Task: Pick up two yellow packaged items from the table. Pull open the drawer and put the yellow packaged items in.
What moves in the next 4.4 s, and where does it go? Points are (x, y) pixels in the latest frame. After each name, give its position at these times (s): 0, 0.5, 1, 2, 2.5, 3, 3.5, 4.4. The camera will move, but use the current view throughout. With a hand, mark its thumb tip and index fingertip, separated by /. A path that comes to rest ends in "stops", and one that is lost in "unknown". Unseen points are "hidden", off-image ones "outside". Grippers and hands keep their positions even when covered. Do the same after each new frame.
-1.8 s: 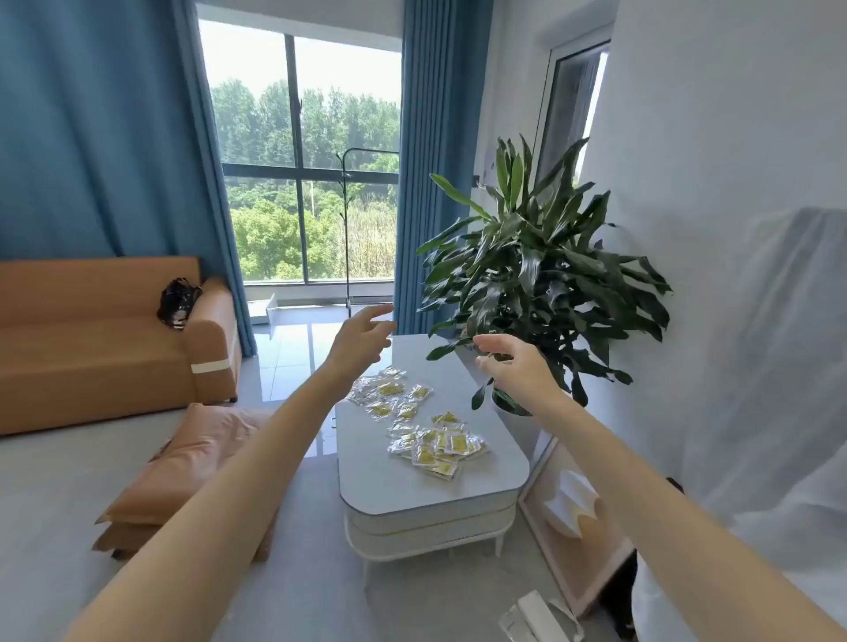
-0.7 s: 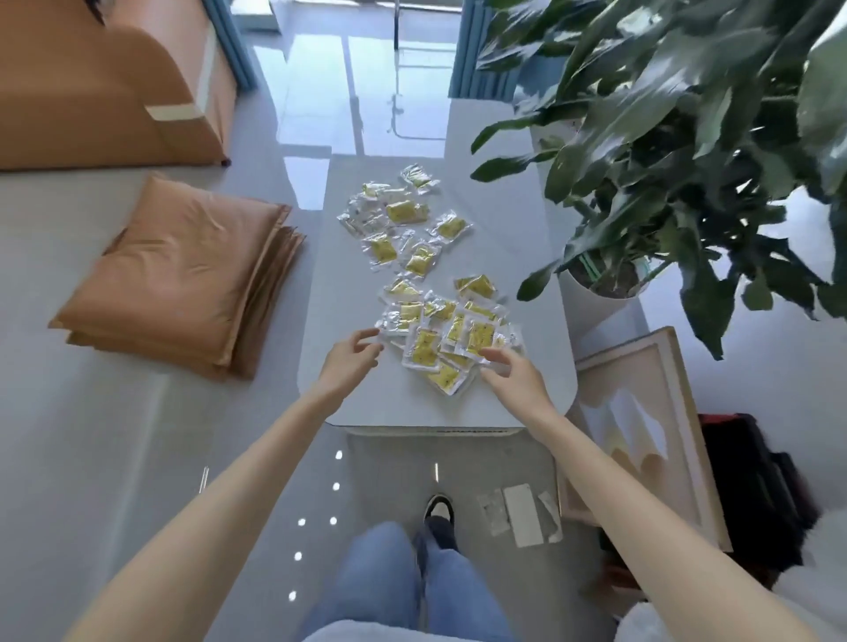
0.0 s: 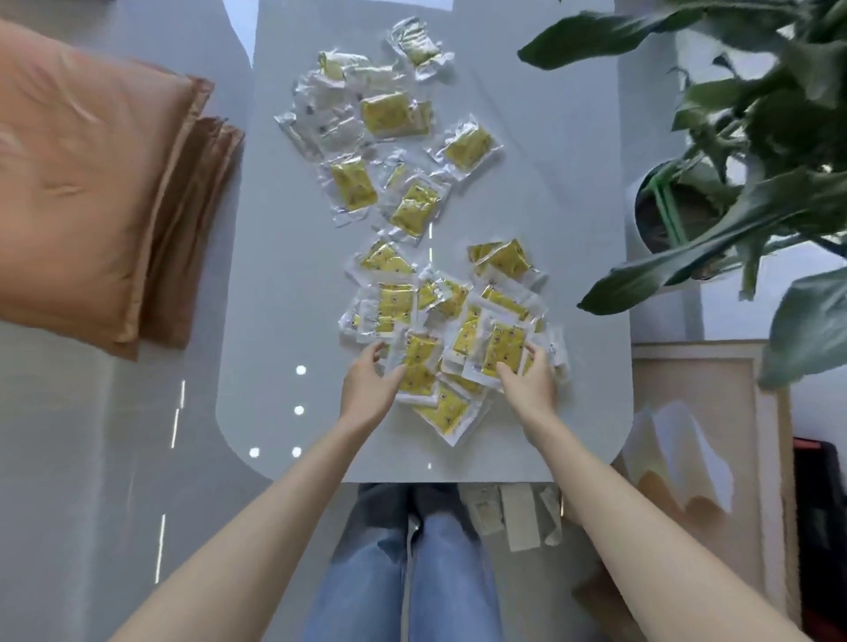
yellow patterned packet: (418, 365) (418, 360) (418, 363) (369, 324) (364, 324) (288, 303) outside outside
small stack of yellow packets: (503, 348) (499, 345) (494, 344) (467, 325) (467, 327) (442, 306) outside outside
left hand: (406, 364)/(383, 339) (414, 365)/(392, 346) (407, 367)/(407, 367) (355, 329)/(356, 325) (353, 331)/(351, 326) (271, 317)/(273, 305) outside outside
right hand: (501, 361)/(526, 340) (478, 360)/(534, 338) (477, 344)/(531, 352) (460, 328)/(476, 333) (460, 330)/(473, 334) (434, 305)/(478, 274) outside/(18, 300) outside

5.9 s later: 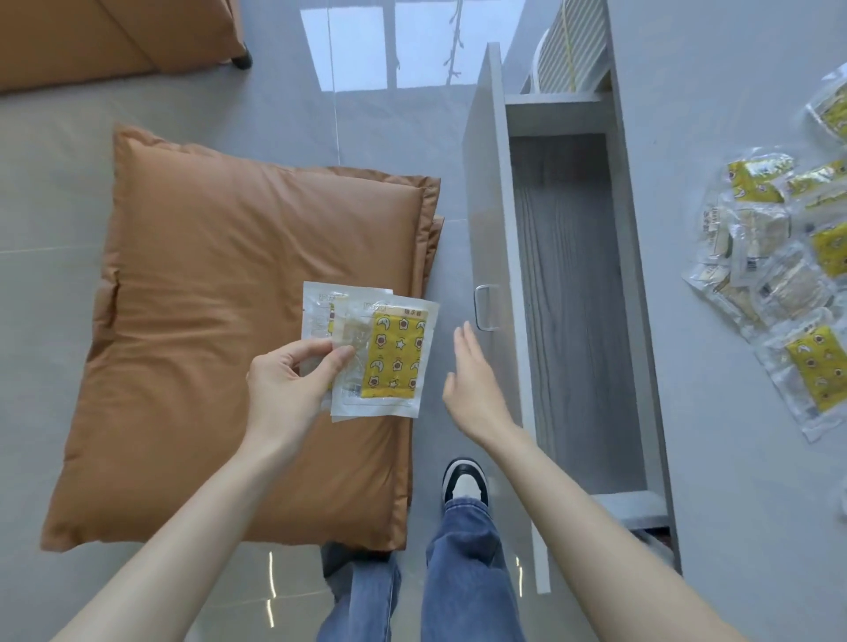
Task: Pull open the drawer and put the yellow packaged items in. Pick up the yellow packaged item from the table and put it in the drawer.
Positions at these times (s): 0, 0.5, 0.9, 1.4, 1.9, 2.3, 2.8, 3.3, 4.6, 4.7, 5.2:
yellow patterned packet: (333, 318) (318, 325) (376, 332) (579, 349) (570, 358) (573, 370) (569, 367) (575, 381) (582, 409) stops
small stack of yellow packets: (389, 356) (385, 360) (439, 377) (577, 419) (562, 445) (572, 433) (587, 433) (593, 454) (586, 479) stops
white drawer with gray wood bottom: (562, 311) (551, 314) (541, 307) stops
left hand: (351, 346)/(344, 339) (345, 353)/(336, 344) (398, 361)/(393, 354) (574, 381)/(559, 370) (542, 334)/(556, 344) (541, 347)/(562, 354) (520, 361)/(558, 330) (542, 389)/(573, 351) (741, 473)/(766, 422) outside unknown
right hand: (460, 373)/(462, 323) (485, 398)/(516, 352) (521, 385)/(496, 371) (578, 440)/(569, 419) (561, 450)/(557, 452) (574, 447)/(576, 446) (537, 443)/(556, 400) (541, 453)/(562, 425) outside/(729, 580) outside unknown

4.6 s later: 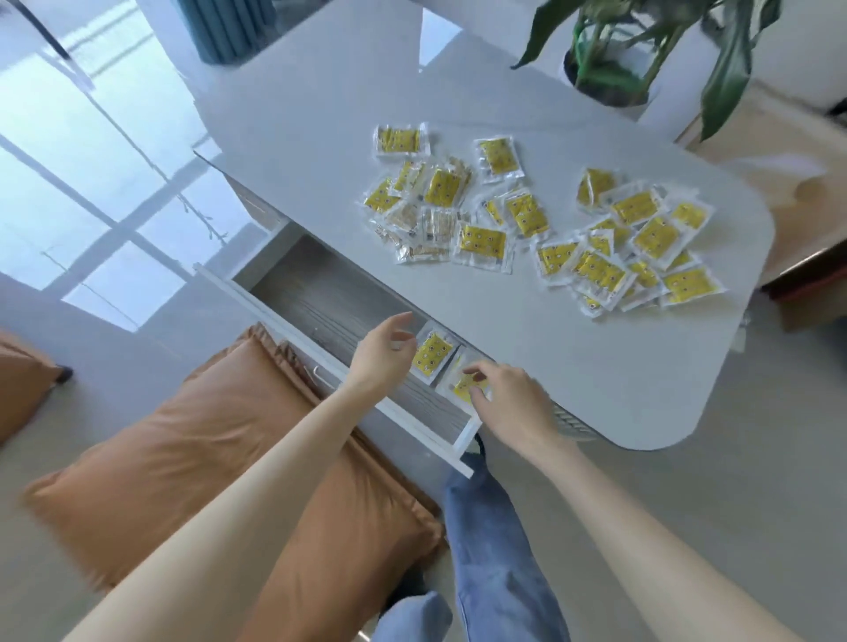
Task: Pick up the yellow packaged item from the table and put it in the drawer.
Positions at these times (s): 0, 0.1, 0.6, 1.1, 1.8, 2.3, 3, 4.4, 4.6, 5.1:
yellow patterned packet: (688, 283) (688, 283) (688, 283) (688, 283) (688, 283) (688, 283) (693, 285) (730, 302) (753, 306) (841, 397)
small stack of yellow packets: (658, 237) (658, 237) (658, 237) (658, 237) (658, 237) (658, 237) (655, 245) (729, 236) (765, 227) (842, 292)
left hand: (411, 336)/(413, 310) (420, 335)/(422, 304) (724, 334)/(712, 287) outside outside/(823, 175) (751, 242)/(713, 244) (685, 287)/(671, 311) (729, 310)/(734, 317) (756, 310)/(751, 321) (828, 409)/(826, 409)
right hand: (477, 382)/(464, 369) (504, 389)/(489, 373) outside/(830, 379) outside outside (775, 206)/(739, 199) (671, 244)/(638, 225) (722, 241)/(726, 234) (759, 231)/(767, 224) outside/(830, 302)

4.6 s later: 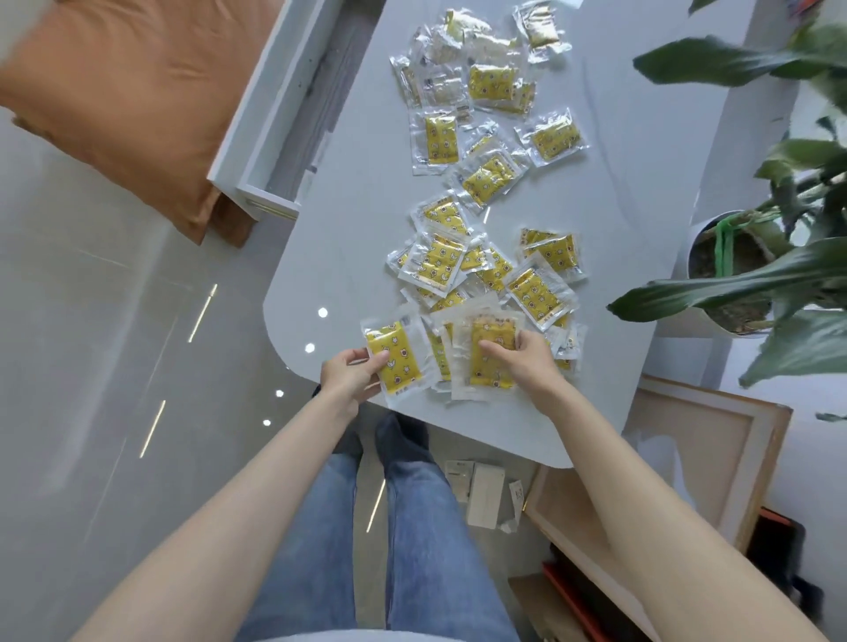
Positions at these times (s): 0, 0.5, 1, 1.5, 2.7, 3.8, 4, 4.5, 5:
yellow patterned packet: (396, 355) (179, 254) outside outside (255, 34) (353, 107) (348, 98) stops
small stack of yellow packets: (488, 352) (322, 295) (36, 207) (25, 16) (263, 132) (340, 138) (333, 127) (341, 141) (335, 136)
left hand: (389, 355)/(380, 356) (170, 248)/(171, 248) outside outside (247, 0)/(279, 18) (343, 92)/(364, 92) (330, 94)/(352, 98) (332, 139)/(354, 124) (337, 133)/(342, 134)
right hand: (478, 342)/(489, 350) (311, 278)/(314, 288) (26, 187)/(55, 187) outside/(51, 25) (251, 108)/(271, 145) (327, 157)/(341, 166) (315, 150)/(334, 155) (319, 158)/(337, 160) (325, 149)/(325, 151)

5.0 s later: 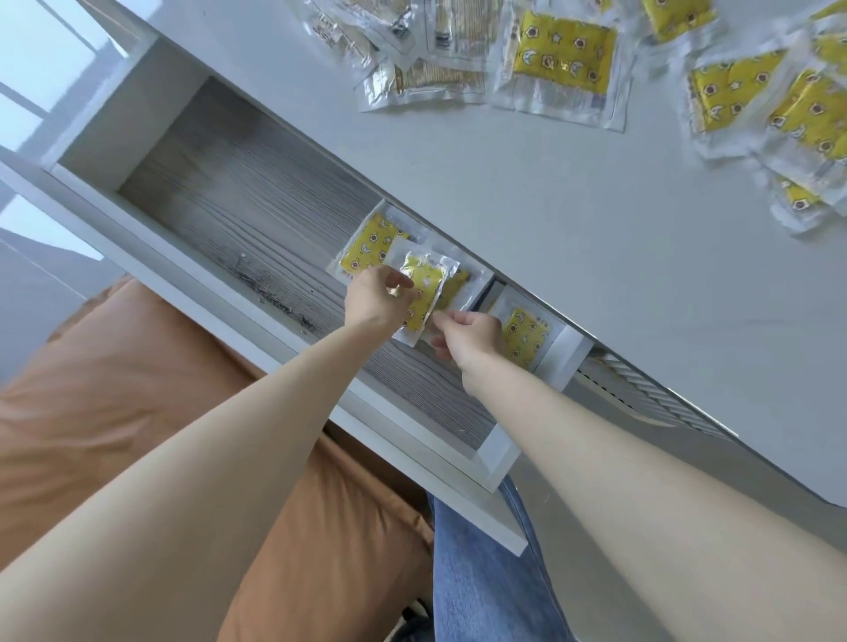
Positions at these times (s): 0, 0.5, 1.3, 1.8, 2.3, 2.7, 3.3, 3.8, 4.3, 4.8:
yellow patterned packet: (454, 285) (454, 285) (454, 285) (454, 285) (454, 285) (448, 296) stops
small stack of yellow packets: (420, 291) (417, 290) (511, 337) (522, 344) stops
left hand: (412, 287)/(407, 282) (392, 280)/(382, 261) (485, 325)/(483, 312) (487, 331)/(492, 322) (435, 292)/(416, 253) (446, 311)/(427, 258) (418, 280)/(394, 236) (408, 286)/(394, 243) unknown
right hand: (435, 316)/(436, 317) (427, 310)/(434, 312) (501, 387)/(496, 377) (516, 407)/(527, 361) (481, 370)/(469, 313) (490, 383)/(472, 321) (466, 353)/(461, 305) (481, 363)/(469, 326) unknown

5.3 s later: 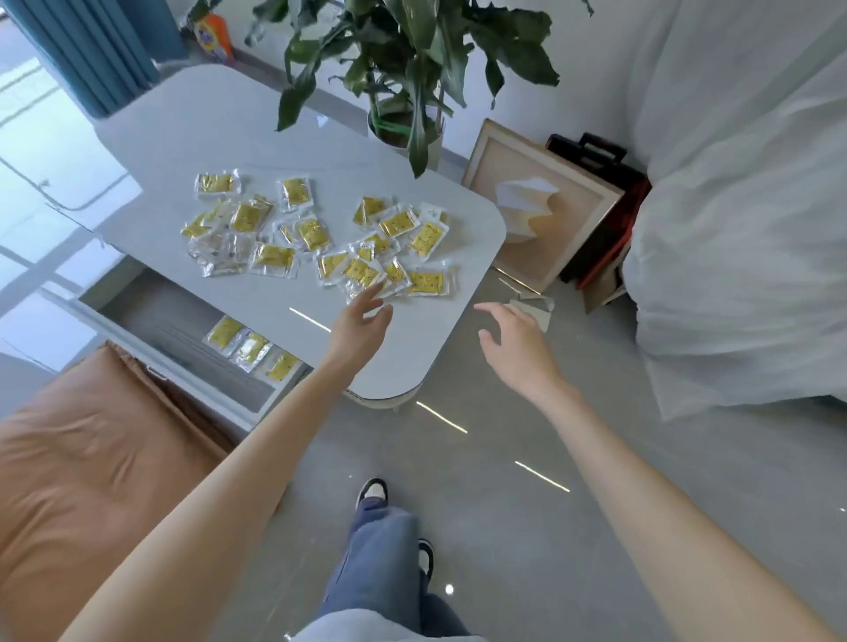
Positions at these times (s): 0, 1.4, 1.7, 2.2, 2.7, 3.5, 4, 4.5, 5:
yellow patterned packet: (426, 282) (426, 282) (427, 284) (438, 275) (413, 272) (406, 279) (410, 306) stops
yellow patterned packet: (426, 238) (426, 238) (426, 238) (426, 238) (421, 243) (432, 242) (436, 276) (433, 284) (440, 282)
left hand: (387, 302)/(381, 276) (420, 280)/(411, 293) (426, 288)/(419, 296) (438, 273)/(436, 280) (412, 270)/(407, 272) (405, 274)/(398, 281) (410, 301)/(404, 308) stops
right hand: (487, 326)/(476, 303) (433, 260)/(423, 257) (429, 269)/(425, 266) (438, 256)/(439, 258) (428, 241)/(410, 230) (428, 232)/(435, 226) (430, 269)/(440, 263) (429, 283)/(421, 260) (438, 282)/(435, 269)

